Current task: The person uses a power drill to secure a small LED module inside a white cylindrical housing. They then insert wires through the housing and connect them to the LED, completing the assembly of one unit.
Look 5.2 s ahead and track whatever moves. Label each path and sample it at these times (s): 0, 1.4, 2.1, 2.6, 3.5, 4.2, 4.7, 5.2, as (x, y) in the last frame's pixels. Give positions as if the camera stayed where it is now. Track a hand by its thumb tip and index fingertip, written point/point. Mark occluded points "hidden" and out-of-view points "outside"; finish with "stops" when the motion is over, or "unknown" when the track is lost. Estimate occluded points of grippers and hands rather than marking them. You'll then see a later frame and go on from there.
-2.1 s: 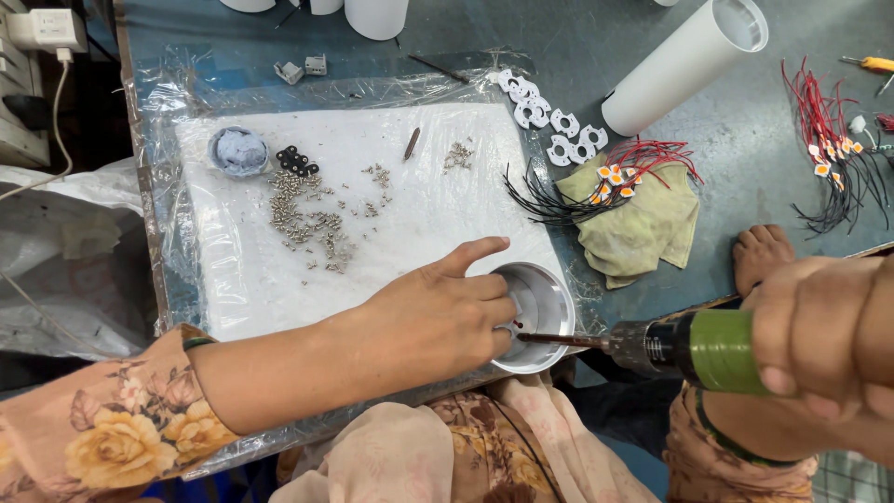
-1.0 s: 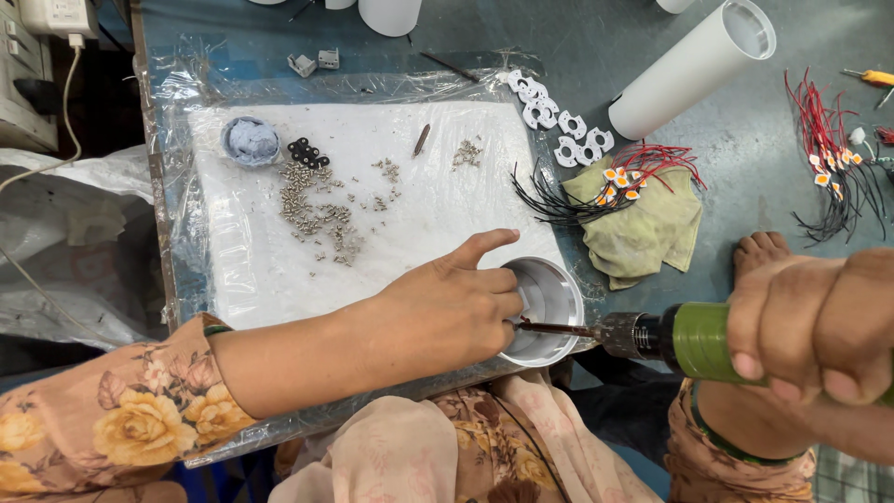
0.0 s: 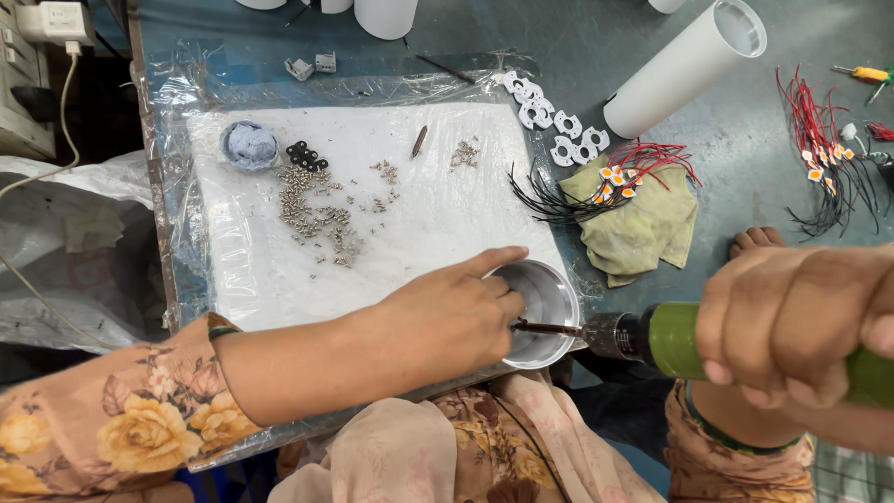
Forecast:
green electric screwdriver: (680, 340) (675, 335) (669, 335) (684, 368) (718, 360) (685, 343) (677, 341) (836, 349)
left hand: (480, 337)/(474, 332) (476, 332)/(472, 329) (477, 336)/(473, 335) (485, 328)/(475, 334) (474, 338)/(471, 338) (474, 341)/(467, 338) (476, 340)/(472, 339) (443, 172)/(439, 162)
right hand: outside/(844, 380) (864, 329)/(843, 333) (858, 340)/(829, 350) (879, 443)/(799, 365) (802, 300)/(786, 324) (870, 337)/(854, 345) (861, 332)/(826, 341) (833, 313)/(836, 317)

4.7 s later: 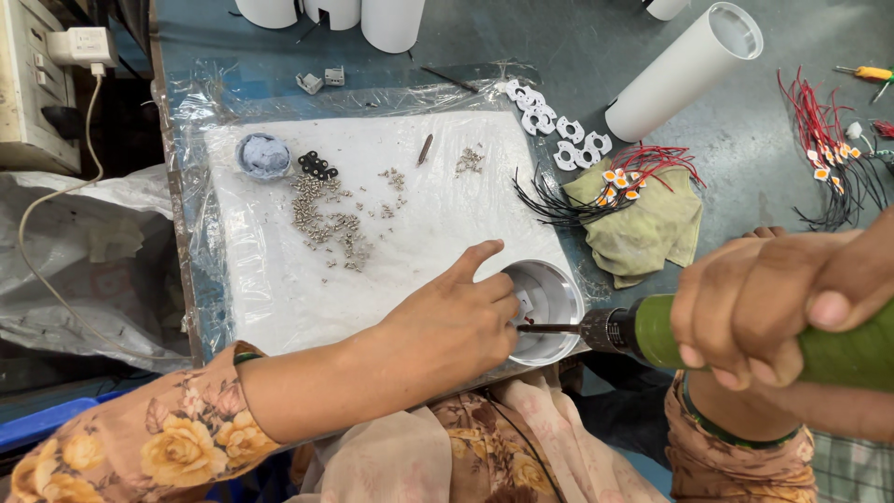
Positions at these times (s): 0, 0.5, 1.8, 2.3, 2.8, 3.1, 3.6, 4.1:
green electric screwdriver: (677, 331) (839, 340) (753, 318) (747, 304) (750, 307) (755, 286) (750, 292) (746, 292)
small silver screw: hidden hidden (420, 246) (418, 243) (414, 223) (498, 263) hidden hidden
left hand: (483, 340)/(480, 339) (449, 178)/(445, 169) (417, 250)/(413, 245) (416, 246)/(410, 242) (412, 227)/(414, 216) (486, 265)/(483, 254) (471, 296)/(468, 290) (467, 295)/(466, 291)
right hand: (855, 317)/(821, 326) (835, 305)/(838, 308) (862, 367)/(752, 297) (855, 357)/(720, 293) (861, 366)/(712, 297) (848, 342)/(690, 297) (815, 349)/(667, 300) (805, 351)/(659, 300)

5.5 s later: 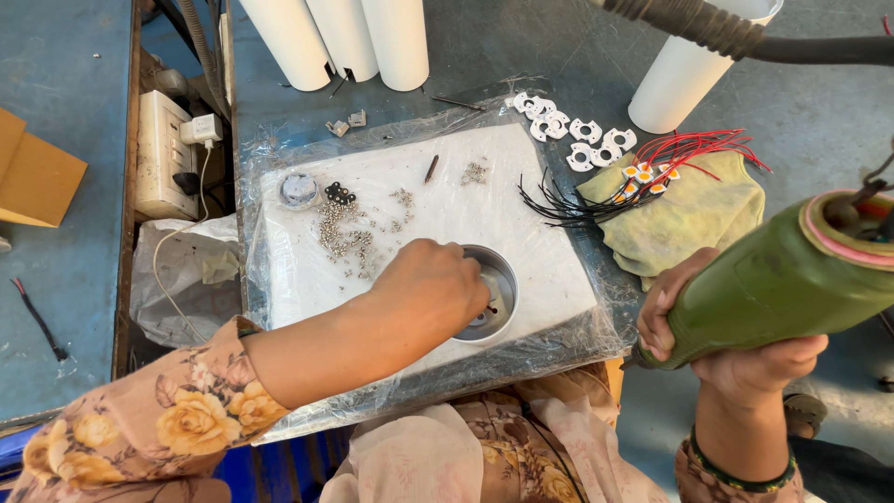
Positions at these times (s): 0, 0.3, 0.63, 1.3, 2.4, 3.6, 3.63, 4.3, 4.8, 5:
green electric screwdriver: (761, 286) (788, 297) (837, 298) (635, 204) (578, 188) (530, 245) (532, 247) (567, 254) (572, 257) (560, 249)
white cylindrical housing with LED module: (474, 293) (474, 293) (474, 293) (495, 294) (512, 298) (520, 307) stops
left hand: (447, 303)/(449, 304) (446, 296)/(445, 297) (471, 360)/(487, 241) (508, 356)/(503, 257) (521, 359)/(507, 245) (531, 368)/(526, 254) stops
right hand: (832, 352)/(674, 301) (879, 362)/(728, 309) outside (728, 159)/(725, 165) (643, 136)/(597, 141) (617, 192)/(610, 242) (617, 197)/(616, 256) (662, 192)/(683, 264) (651, 261)/(698, 273) (618, 260)/(679, 273)

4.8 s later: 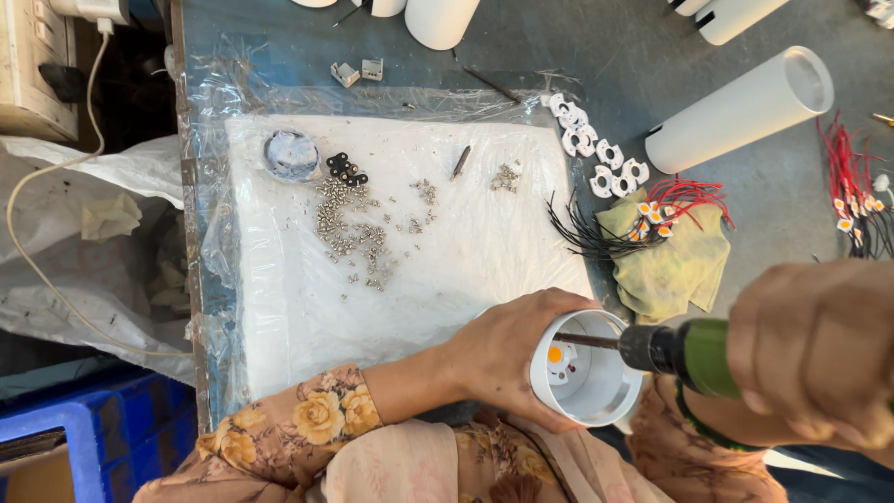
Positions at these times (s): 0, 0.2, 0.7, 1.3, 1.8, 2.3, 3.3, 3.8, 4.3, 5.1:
green electric screwdriver: (712, 358) (705, 350) (827, 423) (778, 426) (786, 422) (778, 416) (787, 414) (786, 416) (768, 421) (762, 430)
left hand: (572, 425)/(587, 308) (570, 424)/(583, 307) (575, 418)/(576, 294) (569, 418)/(586, 317) (570, 411)/(583, 314) (570, 419)/(588, 319) stops
right hand: (877, 425)/(885, 428) (842, 417)/(871, 427) outside outside outside outside outside outside outside outside

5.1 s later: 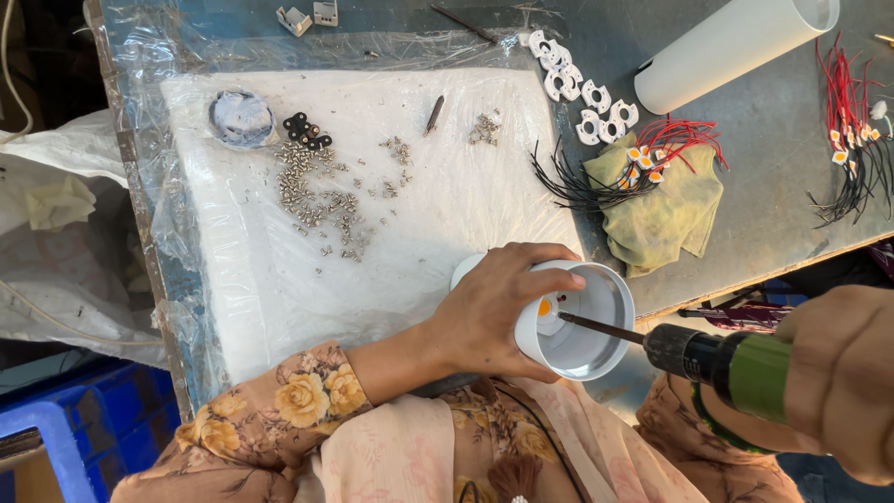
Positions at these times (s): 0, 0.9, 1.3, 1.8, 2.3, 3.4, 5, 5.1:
green electric screwdriver: (757, 376) (773, 379) (770, 377) (776, 391) (789, 410) (749, 355) outside (860, 85)
white cylindrical housing with LED module: (556, 313) (556, 314) (557, 309) (559, 314) (560, 313) (558, 312) (540, 294) (535, 291)
left hand: (558, 380)/(576, 280) (560, 377)/(571, 280) (558, 377)/(572, 279) (561, 380)/(574, 283) (559, 380)/(576, 284) (559, 374)/(571, 277) (534, 351)/(542, 253) (531, 348)/(535, 246)
right hand: (866, 451)/(882, 469) (868, 430)/(861, 447) (885, 449)/(883, 460) (848, 430)/(852, 447) (825, 420)/(807, 418) outside/(893, 445) outside outside

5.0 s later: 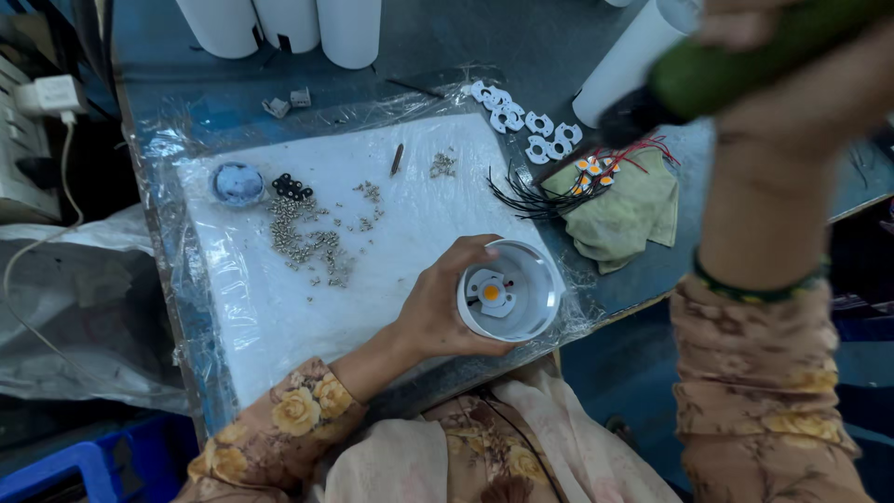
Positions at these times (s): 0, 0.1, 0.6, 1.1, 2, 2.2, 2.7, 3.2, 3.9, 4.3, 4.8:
green electric screwdriver: (726, 63) (649, 61) (524, 38) outside stops
white cylindrical housing with LED module: (504, 291) (500, 289) (483, 282) (482, 282) (484, 280) (486, 284) (498, 292) (502, 289) (504, 286) (504, 298) (486, 281)
left hand: (513, 347)/(495, 251) (510, 345)/(489, 247) (493, 338)/(464, 236) (493, 340)/(462, 237) (487, 339)/(469, 231) (490, 345)/(473, 241) (498, 353)/(489, 244) (504, 353)/(495, 240) (502, 356)/(492, 238) (502, 359)/(498, 247) (486, 346)/(471, 232)
right hand: outside outside (515, 10)/outside (549, 289)/(533, 239) (478, 345)/(493, 248) (528, 350)/(540, 275) (491, 368)/(486, 297) (497, 368)/(495, 301) (504, 370)/(492, 296) (504, 374)/(506, 316) (488, 359)/(483, 298)

